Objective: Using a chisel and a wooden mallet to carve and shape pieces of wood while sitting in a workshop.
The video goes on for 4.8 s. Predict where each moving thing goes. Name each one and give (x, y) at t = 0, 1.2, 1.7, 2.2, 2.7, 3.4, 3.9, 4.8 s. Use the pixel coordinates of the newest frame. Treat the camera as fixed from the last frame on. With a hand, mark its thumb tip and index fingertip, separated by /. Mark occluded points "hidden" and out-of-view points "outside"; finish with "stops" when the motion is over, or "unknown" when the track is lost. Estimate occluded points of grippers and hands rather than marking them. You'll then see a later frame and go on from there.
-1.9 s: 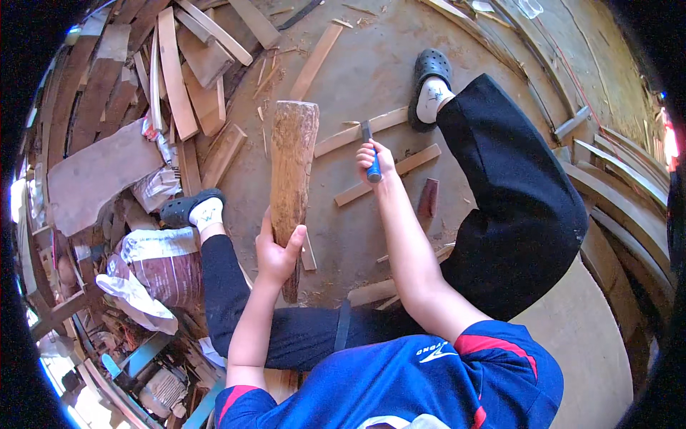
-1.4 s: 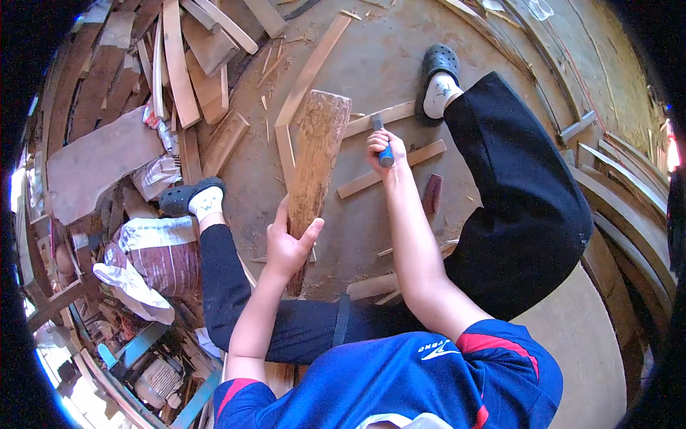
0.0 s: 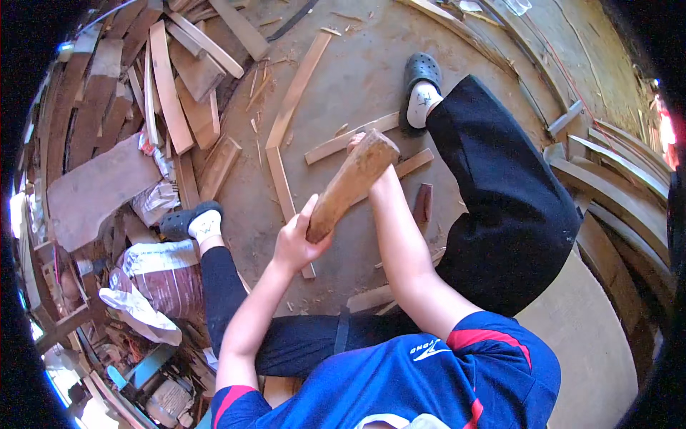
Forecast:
rough wooden club mallet: (343, 195) (342, 196) (316, 230) (309, 222) (291, 225) (311, 222) stops
blue-handled chisel: hidden (362, 134) (363, 154) (381, 125) (361, 124) (364, 160) (363, 163) (364, 157)
left hand: (331, 233)/(311, 196) (337, 239)/(320, 213) (328, 259)/(308, 239) (324, 253)/(303, 239) (311, 250)/(293, 239) (325, 251)/(308, 240) stops
right hand: (364, 130)/(368, 135) (361, 140)/(362, 147) (365, 140)/(363, 151) (369, 139)/(379, 138) (365, 140)/(371, 130) (366, 145)/(359, 152) (364, 150)/(366, 156) (363, 143)/(368, 150)

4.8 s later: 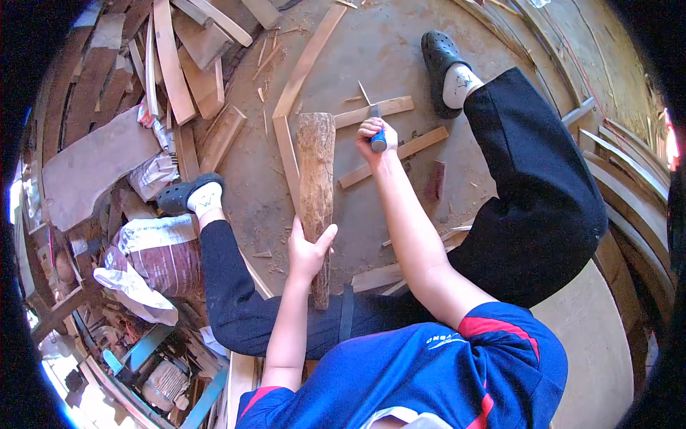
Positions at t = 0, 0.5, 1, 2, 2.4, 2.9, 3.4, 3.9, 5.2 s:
rough wooden club mallet: (316, 195) (318, 197) (320, 173) (278, 183) (323, 160) (342, 149) (352, 144) (352, 159) (334, 193)
blue-handled chisel: (377, 130) (376, 129) (368, 115) (365, 120) (362, 109) (363, 112) hidden hidden (405, 110)
left hand: (334, 226)/(316, 211) (334, 227)/(318, 214) (331, 227)/(302, 202) (297, 226)/(277, 206) (323, 215)/(292, 186) (339, 205)/(312, 173) (335, 199)/(311, 169) (335, 212)/(312, 184) (351, 206)/(324, 201)
right hand: (377, 116)/(382, 123) (375, 113)/(381, 118) (371, 105)/(372, 102) (370, 108)/(371, 106) (369, 102)/(370, 98) (364, 106)/(364, 101) (364, 106)/(357, 96) (360, 103)/(351, 95) (405, 92)/(396, 105)

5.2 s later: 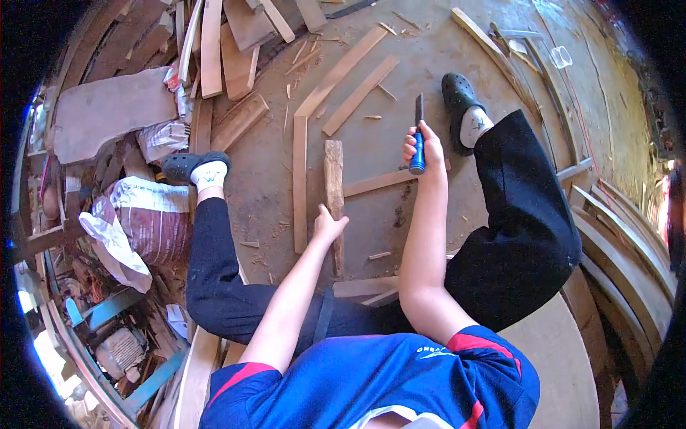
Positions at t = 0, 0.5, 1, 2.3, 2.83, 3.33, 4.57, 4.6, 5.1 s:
blue-handled chisel: (418, 137) (422, 146) (431, 114) (373, 120) (362, 113) (359, 122) (434, 119) (428, 120) (333, 183)
short flat wooden slat: (360, 94) (360, 94) (337, 105) (332, 125) (333, 127) (332, 131) (390, 162) (389, 162) (387, 155)
left hand: (346, 216)/(321, 206) (344, 130)/(326, 118) (323, 119)/(315, 112) (319, 105)/(319, 98) (325, 105)/(323, 98) (324, 104)/(323, 98) (384, 206)/(383, 218) (384, 207)/(381, 218) (332, 163)/(343, 163)
right hand: (421, 121)/(411, 131) (422, 134)/(421, 124) (415, 121)/(423, 111) (358, 106)/(369, 122) (347, 100)/(358, 101) (342, 124)/(343, 99) (420, 97)/(422, 112) (411, 102)/(417, 116) (342, 183)/(341, 151)

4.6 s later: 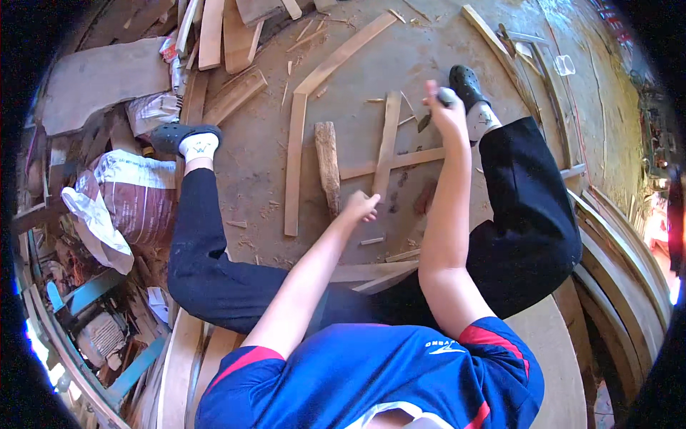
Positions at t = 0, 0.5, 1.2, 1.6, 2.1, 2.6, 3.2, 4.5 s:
blue-handled chisel: (435, 107) (330, 164) (333, 151) (332, 160) (311, 136) (308, 122) (324, 129) (330, 121)
short flat wooden slat: (387, 147) (390, 138) (382, 140) (394, 127) (378, 128) (369, 131) stops
left hand: (379, 193)/(374, 203) (331, 143)/(342, 144) (335, 157)/(343, 150) (337, 157)/(342, 153) (324, 125)/(321, 126) (294, 96)/(304, 115) (303, 112)/(320, 127) (307, 99)/(322, 112)
right hand: (421, 87)/(423, 102) (342, 163)/(342, 131) (371, 164)/(374, 169) (407, 123)/(395, 121) (371, 120)/(389, 114) (399, 95)/(387, 115) (403, 92)/(389, 110) (398, 99)/(387, 112)

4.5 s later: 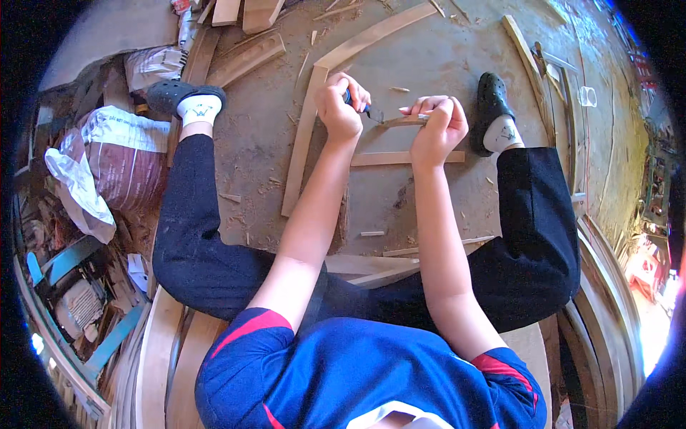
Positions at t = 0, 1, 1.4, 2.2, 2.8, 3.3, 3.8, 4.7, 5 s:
blue-handled chisel: (360, 106) (354, 112) (355, 113) (345, 111) (316, 115) (314, 114) (330, 118) (342, 108) (359, 101)
short flat wooden slat: (405, 121) (404, 121) (404, 121) (417, 132) (444, 138) (412, 143) (413, 139) (412, 120) (408, 119)
left hand: (338, 77)/(353, 95) (334, 91)/(347, 109) (333, 94)/(347, 111) (328, 88)/(338, 105) (266, 94)/(281, 109) (262, 94)/(276, 108) (281, 92)/(293, 109) (347, 104)/(338, 95) (361, 99)/(351, 89)
right hand: (441, 100)/(426, 111) (442, 101)/(427, 112) (441, 101)/(426, 112) (447, 123)/(438, 135) (472, 84)/(458, 87) (478, 141)/(463, 135) (449, 129)/(461, 136) (402, 128)/(422, 116) (402, 124)/(421, 113)

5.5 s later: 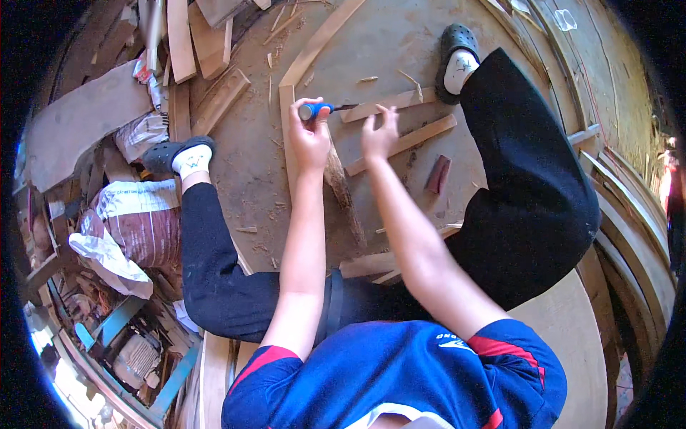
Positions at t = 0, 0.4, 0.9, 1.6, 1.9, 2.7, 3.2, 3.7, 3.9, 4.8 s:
rough wooden club mallet: (338, 180) (338, 180) (338, 180) (338, 180) (338, 180) (338, 180) (311, 180) (317, 179) (282, 189) (285, 181)
blue-handled chisel: (326, 108) (318, 125) (333, 138) (336, 142) (337, 140) (334, 134) (341, 130) (325, 131) (319, 132) (332, 136)
left hand: (327, 106)/(312, 101) (324, 120)/(309, 119) (339, 129)/(332, 129) (340, 132)/(337, 129) (342, 130)/(339, 129) (317, 143)/(307, 146) (323, 180)/(306, 174) (327, 214)/(297, 194) (314, 224)/(275, 206) (308, 218)/(274, 202)
right hand: (370, 116)/(378, 107) (325, 111)/(313, 118) (332, 123)/(326, 120) (332, 125)/(327, 122) (332, 124)/(327, 122) (333, 117)/(334, 117) (334, 115)/(338, 115) (326, 113)/(311, 113) (321, 120)/(320, 117) (330, 122)/(330, 118)

